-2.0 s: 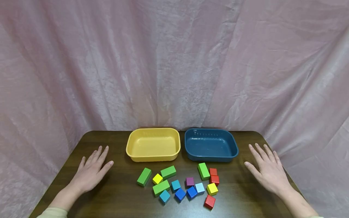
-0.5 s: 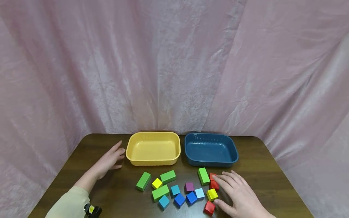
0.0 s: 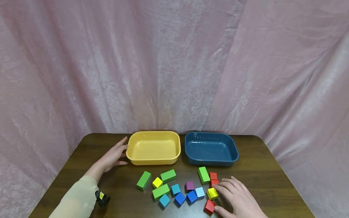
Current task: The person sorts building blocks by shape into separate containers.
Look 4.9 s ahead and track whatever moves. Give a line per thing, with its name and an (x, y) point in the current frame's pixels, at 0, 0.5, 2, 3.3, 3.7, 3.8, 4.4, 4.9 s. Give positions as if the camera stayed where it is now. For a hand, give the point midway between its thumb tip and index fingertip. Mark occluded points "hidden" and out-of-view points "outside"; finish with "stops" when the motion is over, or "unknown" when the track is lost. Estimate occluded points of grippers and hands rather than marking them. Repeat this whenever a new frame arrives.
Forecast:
red cube block: (209, 207) (209, 207) (210, 206) (214, 196) (212, 186) (209, 182) (203, 168) (198, 160)
right hand: (211, 196) (212, 204) (209, 209) (214, 198) (213, 188) (211, 183) (203, 169) (199, 160)

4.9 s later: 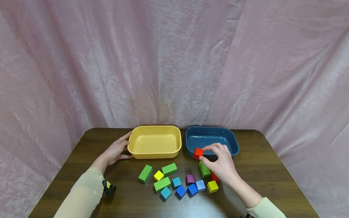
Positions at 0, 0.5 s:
right hand: (199, 154) (195, 148)

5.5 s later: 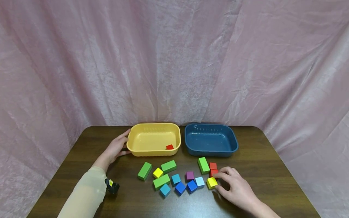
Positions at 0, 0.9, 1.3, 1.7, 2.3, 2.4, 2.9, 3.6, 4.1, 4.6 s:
yellow cube block: (212, 183) (215, 190) (215, 190) (218, 185) (214, 172) (213, 169) (205, 160) (195, 147) (189, 140) (185, 137)
right hand: (212, 182) (213, 190) (214, 191) (216, 185) (213, 172) (212, 170) (204, 161) (194, 147) (188, 140) (184, 136)

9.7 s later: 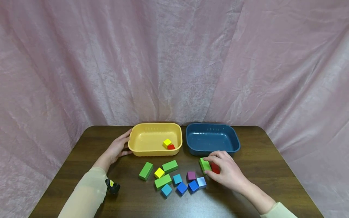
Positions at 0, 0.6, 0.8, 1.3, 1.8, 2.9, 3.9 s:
right hand: (202, 166) (203, 174) (202, 177) (202, 179) stops

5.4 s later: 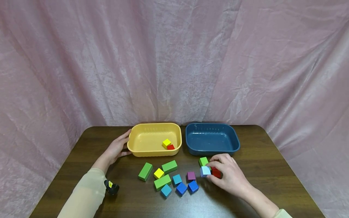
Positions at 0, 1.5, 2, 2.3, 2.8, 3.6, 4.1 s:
light blue cube block: (205, 172) (200, 157) (198, 152) (197, 149) (192, 144) (179, 136) (173, 134)
right hand: (205, 172) (200, 157) (198, 152) (197, 150) (191, 144) (179, 136) (173, 135)

